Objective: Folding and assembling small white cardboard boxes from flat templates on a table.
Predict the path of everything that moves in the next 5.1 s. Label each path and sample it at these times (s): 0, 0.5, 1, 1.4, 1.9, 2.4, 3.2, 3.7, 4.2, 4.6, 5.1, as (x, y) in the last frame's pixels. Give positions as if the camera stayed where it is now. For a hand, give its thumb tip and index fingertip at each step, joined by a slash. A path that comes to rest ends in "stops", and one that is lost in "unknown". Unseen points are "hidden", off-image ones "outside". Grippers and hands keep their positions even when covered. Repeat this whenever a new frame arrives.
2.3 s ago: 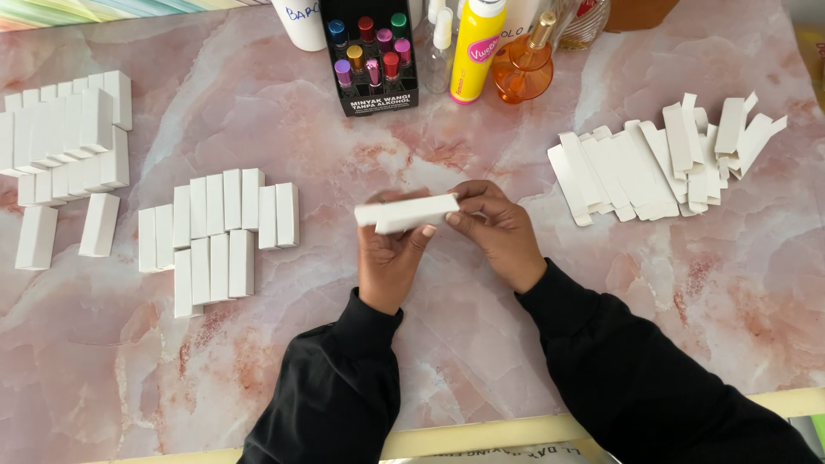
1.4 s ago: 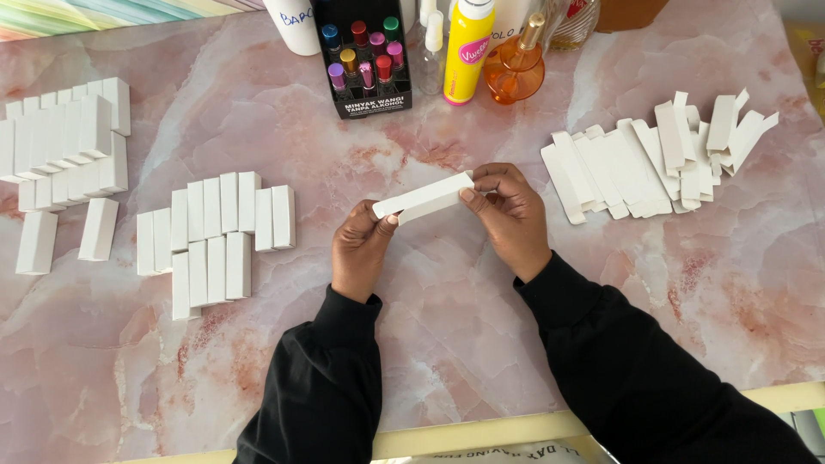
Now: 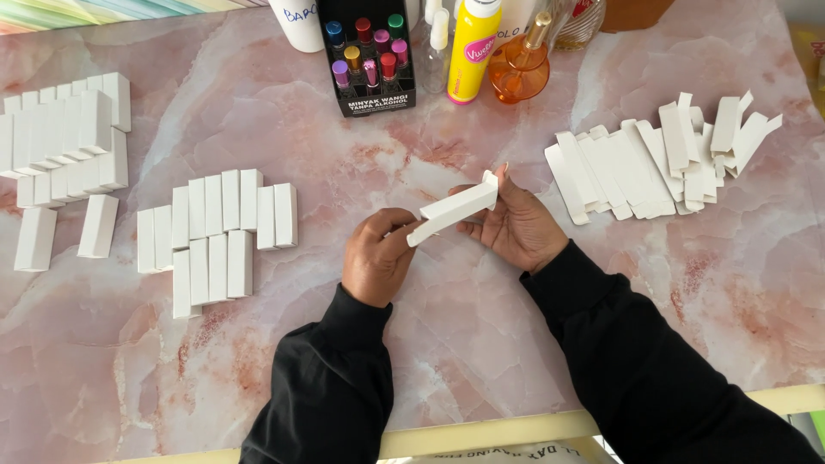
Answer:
small white cardboard box: (456, 209) (440, 198) (442, 205) (442, 206) (431, 194) (454, 188) (429, 203) (433, 202) (437, 203) (449, 213) (460, 214)
left hand: (415, 229)/(424, 224) (378, 218)/(403, 205) (410, 225)/(416, 220) (410, 224)/(416, 224) (386, 203)/(389, 196) (406, 210)/(404, 189) (398, 211)/(395, 194) (397, 212)/(394, 202) (392, 206)/(396, 188) (407, 211)/(412, 191) (442, 238)/(446, 212)
right hand: (502, 167)/(463, 186) (470, 191)/(475, 208) (470, 194)/(474, 202) (471, 196)/(474, 203) (487, 193)/(456, 204) (478, 184)/(484, 191) (451, 208)/(461, 196) (474, 193)/(467, 196) (463, 193)/(464, 202) (474, 187)/(471, 201) (476, 181)/(476, 198)

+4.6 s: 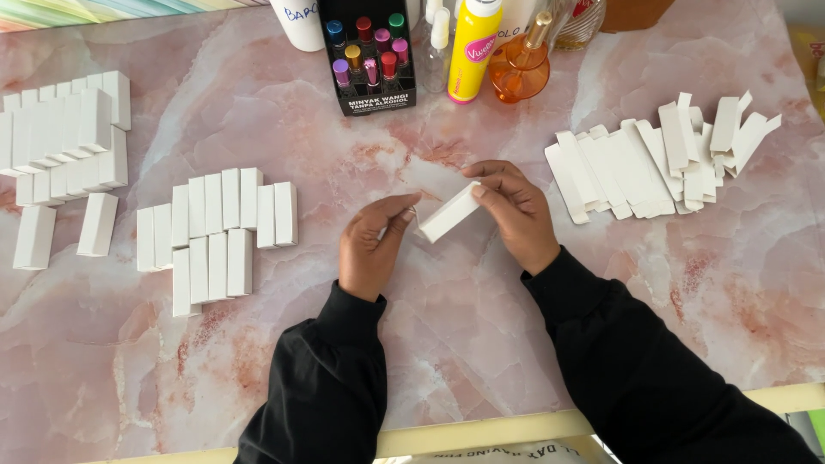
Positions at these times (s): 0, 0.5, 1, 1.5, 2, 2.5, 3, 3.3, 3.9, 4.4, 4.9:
small white cardboard box: (450, 213) (461, 213) (443, 195) (435, 221) (435, 219) (436, 226) (444, 245) (457, 240) (439, 232) (444, 231) (442, 224)
left hand: (408, 210)/(413, 190) (443, 237)/(447, 211) (414, 217)/(406, 211) (407, 219)/(412, 210) (424, 221)/(396, 201) (429, 226)/(418, 195) (435, 228)/(433, 215) (484, 288)/(452, 199) (457, 251)/(450, 221) (447, 248)/(444, 206) (444, 238)/(439, 202)
right hand: (474, 187)/(472, 200) (477, 181)/(477, 197) (483, 171)/(493, 155) (441, 223)/(445, 196) (430, 238)/(446, 224) (438, 240)/(442, 189) (437, 256)/(439, 209) (449, 236)/(453, 211) (439, 239)/(433, 224) (453, 230)/(454, 219) (452, 224)/(455, 218)

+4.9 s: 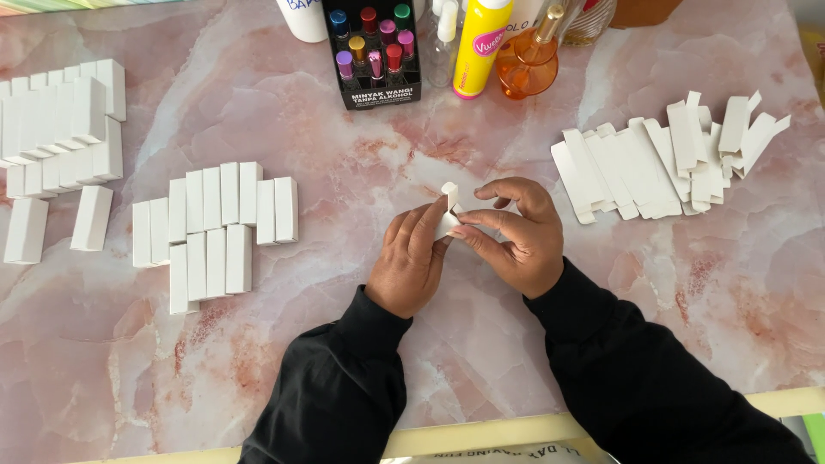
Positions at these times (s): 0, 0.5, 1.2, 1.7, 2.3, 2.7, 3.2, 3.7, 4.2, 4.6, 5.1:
small white cardboard box: (447, 222) (442, 233) (448, 247) (442, 248) (451, 237) (444, 234) (439, 229) (438, 230) (437, 230) (431, 226) (437, 221)
left hand: (449, 236)/(444, 199) (464, 247)/(444, 216) (472, 258)/(458, 243) (474, 259)/(458, 244) (461, 253)/(453, 228) (449, 239)/(451, 221) (447, 233)/(447, 216) (452, 233)/(453, 219) (454, 234)/(449, 215) (439, 232)/(443, 216) (436, 225)/(444, 213)
right hand: (459, 222)/(462, 215) (450, 237)/(470, 196) (462, 216)/(463, 211) (472, 216)/(454, 222) (482, 202)/(472, 205) (469, 222)/(459, 206) (463, 229)/(462, 217) (457, 234)/(457, 223) (460, 227)/(459, 215) (444, 235)/(437, 214) (463, 214)/(462, 189)

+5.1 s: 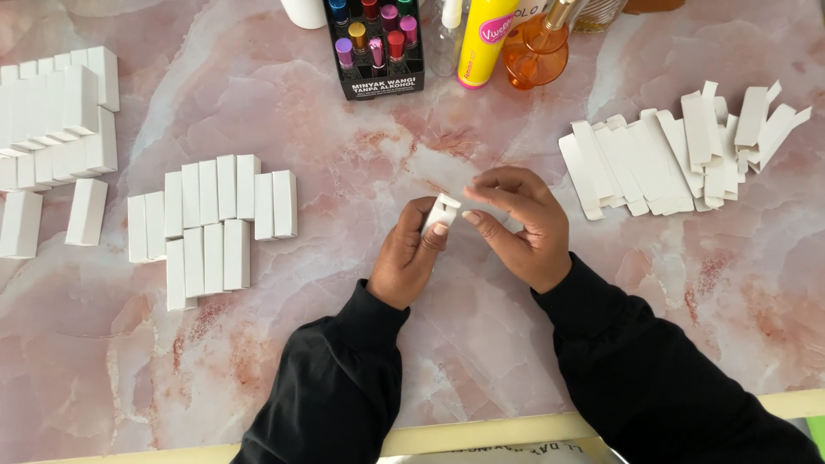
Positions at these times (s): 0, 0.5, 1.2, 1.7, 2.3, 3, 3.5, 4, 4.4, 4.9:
small white cardboard box: (440, 217) (447, 249) (445, 235) (440, 227) (440, 226) (448, 236) (452, 244) (440, 216) stops
left hand: (439, 221)/(448, 208) (469, 271)/(451, 223) (459, 246)/(456, 213) (458, 236)/(456, 210) (459, 235)/(454, 208) (457, 243)/(460, 220) (462, 254)/(467, 231) (452, 224)/(448, 196) stops
right hand: (467, 210)/(466, 184) (481, 237)/(467, 221) (476, 235)/(473, 218) (475, 222)/(478, 214) (468, 221)/(475, 219) (480, 239)/(482, 232) (465, 252)/(473, 233) (467, 211)/(464, 198) (466, 212)/(463, 200) (465, 218)/(465, 203)

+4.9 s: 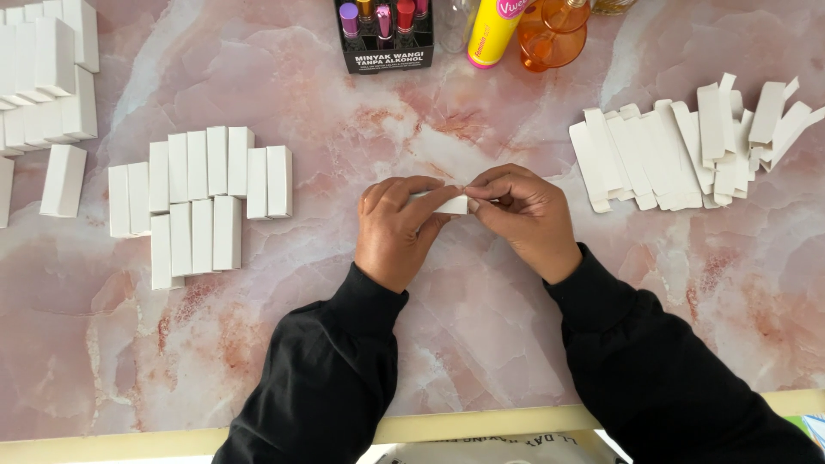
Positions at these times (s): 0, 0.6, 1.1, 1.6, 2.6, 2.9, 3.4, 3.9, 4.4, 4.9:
small white cardboard box: (445, 204) (441, 192) (443, 192) (434, 186) (428, 188) (447, 171) (498, 175) (472, 198) (468, 214) (474, 206)
left hand: (453, 209)/(456, 186) (454, 197)/(447, 170) (459, 198)/(452, 169) (460, 190)/(447, 162) (411, 179)/(396, 169) (436, 190)/(407, 175) (480, 225)/(456, 180) (483, 226)/(465, 180) (483, 241)/(464, 209) (496, 236)/(473, 181)
right hand: (471, 206)/(472, 192) (457, 212)/(464, 186) (458, 206)/(469, 183) (452, 210)/(463, 164) (444, 231)/(453, 188) (487, 182)/(518, 128) (487, 195)/(549, 140) (472, 213)/(500, 181) (470, 218)/(475, 210) (472, 217)/(503, 193)

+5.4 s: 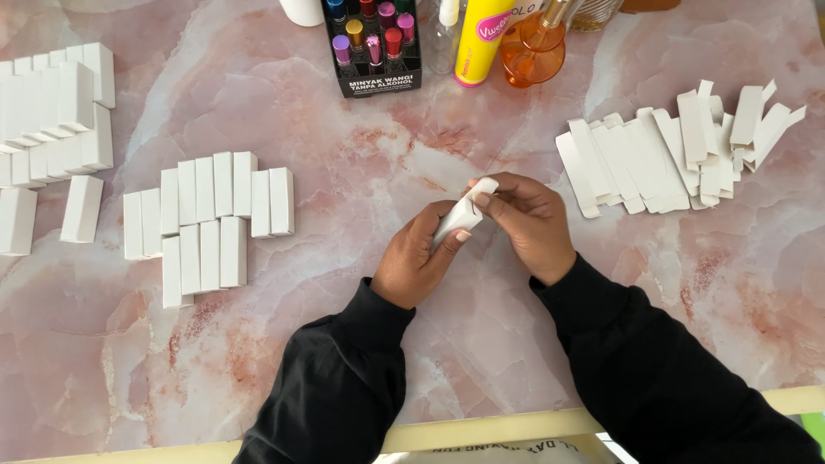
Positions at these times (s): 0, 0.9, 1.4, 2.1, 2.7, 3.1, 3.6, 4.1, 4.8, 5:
small white cardboard box: (456, 220) (454, 221) (450, 217) (456, 221) (450, 222) (449, 222) (443, 228) (441, 218) (458, 203) (460, 209)
left hand: (462, 230)/(462, 211) (464, 225)/(459, 209) (458, 221)/(456, 204) (465, 229)/(463, 210) (462, 225)/(458, 207) (456, 224)/(455, 209) (453, 220)/(465, 224) (445, 212)/(455, 202) (433, 202)/(429, 173) (438, 210)/(427, 171)
right hand: (474, 194)/(473, 180) (498, 181)/(479, 185) (471, 213)/(473, 185) (485, 195)/(492, 189) (473, 212)/(478, 197) (476, 210)/(472, 201) (466, 221)/(462, 205) (460, 222)/(456, 195) (462, 216)/(465, 201) (461, 231)/(464, 191)

